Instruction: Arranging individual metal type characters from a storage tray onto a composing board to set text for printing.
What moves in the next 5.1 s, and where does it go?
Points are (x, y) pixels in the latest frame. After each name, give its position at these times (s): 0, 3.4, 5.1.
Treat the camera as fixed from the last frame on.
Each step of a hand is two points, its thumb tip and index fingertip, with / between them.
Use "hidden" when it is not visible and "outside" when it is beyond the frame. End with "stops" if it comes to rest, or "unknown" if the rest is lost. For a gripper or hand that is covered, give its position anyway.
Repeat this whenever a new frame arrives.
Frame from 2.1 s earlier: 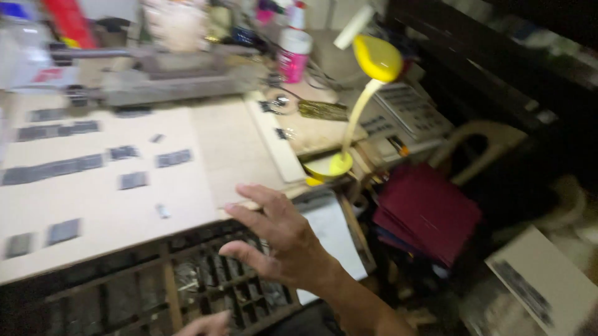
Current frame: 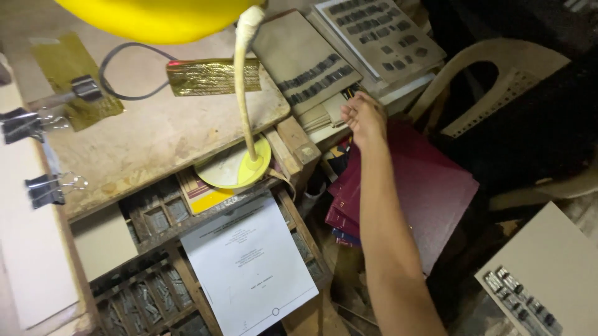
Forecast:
small cardboard board with two rows of type: (304, 63) (396, 182) (195, 236)
block of metal type with raised spacers: (293, 101) (393, 220) (245, 293)
right hand: (353, 100)/(356, 95) (436, 220)/(439, 204) (298, 287)/(291, 230)

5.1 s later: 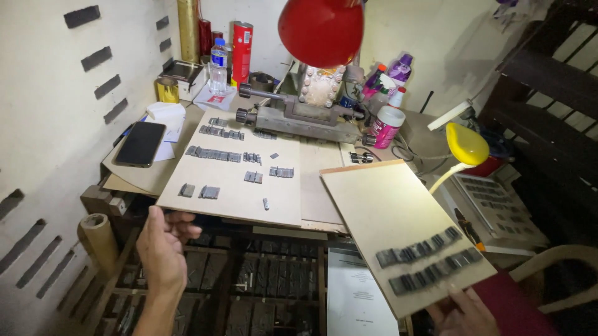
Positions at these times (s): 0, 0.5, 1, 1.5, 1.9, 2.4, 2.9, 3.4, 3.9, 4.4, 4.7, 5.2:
small cardboard board with two rows of type: (404, 233) (370, 198) (357, 192) (350, 187) stops
large cardboard board with groups of type: (238, 168) (237, 166) (234, 166) (235, 168) (234, 168) (235, 165) (226, 168) (228, 169) (234, 178) stops
block of metal type with raised spacers: (402, 285) (352, 235) (331, 224) (319, 211) (316, 209) (319, 211) (312, 210) stops
left hand: (152, 210)/(180, 204) (152, 204)/(185, 200) (152, 202)/(188, 205) (152, 202)/(186, 201) (155, 202)/(185, 201) (158, 202)/(187, 207) (148, 204)/(171, 194) (147, 204)/(170, 194) (166, 235)/(174, 242) (211, 269)/(218, 244) (255, 262)/(257, 241) (307, 222)/(314, 200)
right hand: (450, 287)/(448, 260) (399, 244)/(406, 237) (380, 240)/(389, 241) (360, 231)/(370, 230) (361, 231)/(363, 230) (414, 230)/(412, 214) (407, 231)/(406, 214) (406, 230)/(405, 215) (410, 260)/(400, 249) (342, 324)/(337, 327) (339, 327)/(335, 333) (337, 326)/(333, 333)

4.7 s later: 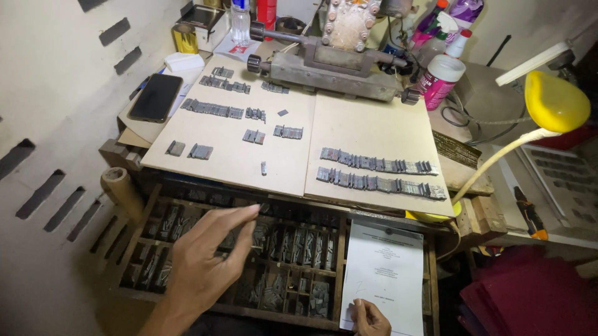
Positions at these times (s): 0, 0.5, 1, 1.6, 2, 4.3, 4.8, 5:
left hand: (255, 229)/(257, 207) (322, 189)/(333, 164) (333, 191)/(333, 176) (333, 184)/(329, 176) (330, 182)/(330, 171) (216, 144)/(230, 134) (192, 243)/(204, 224) (213, 221)/(227, 201)
right hand: (357, 299)/(352, 304) (355, 297)/(350, 303) (357, 299)/(351, 301) (357, 300)/(351, 303) (357, 302)/(350, 305) (356, 276)/(355, 274) (361, 211)/(360, 190) (363, 213)/(362, 197)

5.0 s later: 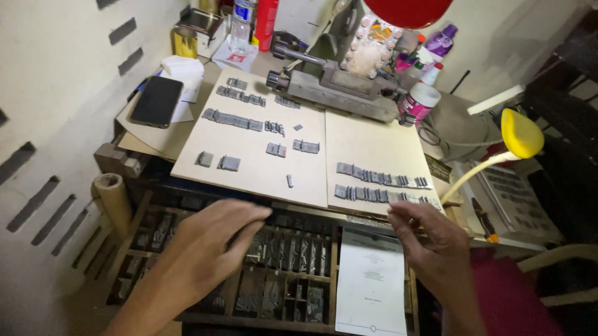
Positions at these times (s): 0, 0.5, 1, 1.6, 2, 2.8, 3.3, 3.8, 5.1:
block of metal type with raised spacers: (346, 192) (346, 192) (347, 188) (347, 192) (344, 188) (321, 180) (317, 184) stops
left hand: (260, 233)/(272, 214) (344, 201)/(356, 178) (355, 202)/(348, 194) (353, 204)/(347, 206) (349, 205)/(343, 193) (326, 190)/(320, 187) (296, 158)/(304, 157) (286, 190)/(293, 178) (297, 185)/(297, 174)
right hand: (390, 224)/(389, 210) (377, 291)/(372, 281) (412, 315)/(409, 305) (390, 327)/(388, 322) unknown

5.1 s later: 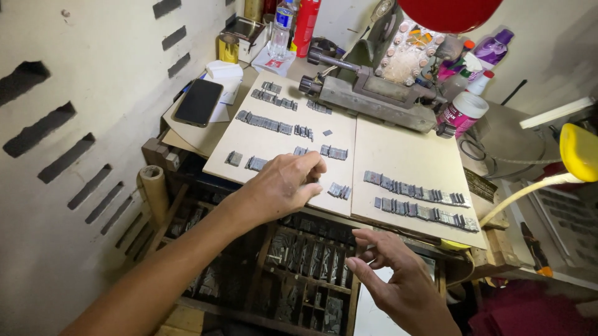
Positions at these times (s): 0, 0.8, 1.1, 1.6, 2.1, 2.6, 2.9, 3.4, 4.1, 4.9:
block of metal type with raised spacers: (340, 191) (340, 191) (334, 189) (328, 189) (303, 182) (293, 176) (279, 178) stops
short flat block of metal type: (256, 163) (256, 163) (256, 163) (256, 163) (256, 163) (256, 163) (256, 163) (256, 163) (251, 175) (238, 161)
left hand: (319, 190)/(320, 180) (310, 190)/(316, 197) (304, 190)/(315, 201) (290, 193)/(304, 205) (269, 196)/(284, 194) (253, 188)/(272, 184) (201, 169)/(232, 163) (218, 168)/(238, 169) (223, 181)/(242, 181) (195, 168)/(220, 161)
right hand: (352, 264)/(352, 234) (351, 205)/(346, 166) (339, 205)/(338, 167) (334, 202)/(328, 167) (302, 194)/(298, 162) (294, 185)/(286, 153) (304, 173)/(294, 154) (264, 173)/(251, 137) (254, 188)/(243, 152) (248, 159)/(240, 140)

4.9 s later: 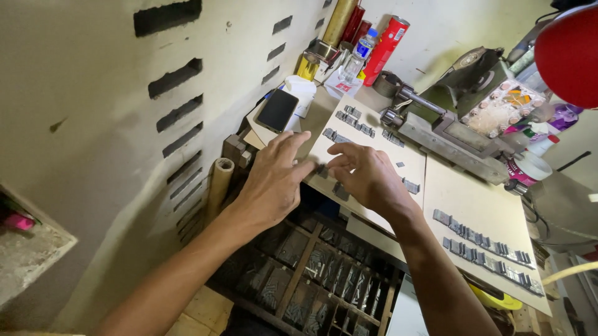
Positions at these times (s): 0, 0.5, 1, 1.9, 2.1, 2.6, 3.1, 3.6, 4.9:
block of metal type with raised spacers: (341, 192) (341, 192) (341, 192) (341, 192) (341, 192) (341, 192) (341, 192) (371, 197) (345, 199)
short flat block of metal type: (323, 173) hidden hidden (333, 187) (333, 186) (337, 188) (338, 190) hidden hidden
left hand: (288, 172)/(309, 169) (281, 179)/(305, 175) (280, 181)/(305, 174) (307, 192)/(320, 194) (308, 192)/(323, 193) (309, 192)/(320, 190) (307, 191)/(326, 188) (345, 199)/(352, 202) (344, 192)/(355, 183)
right hand: (335, 174)/(328, 154) (328, 179)/(317, 158) (321, 182)/(313, 159) (333, 198)/(334, 164) (334, 197)/(335, 164) (343, 201)/(337, 165) (392, 196)/(384, 176) (381, 212)/(372, 181) (361, 211)/(365, 181)

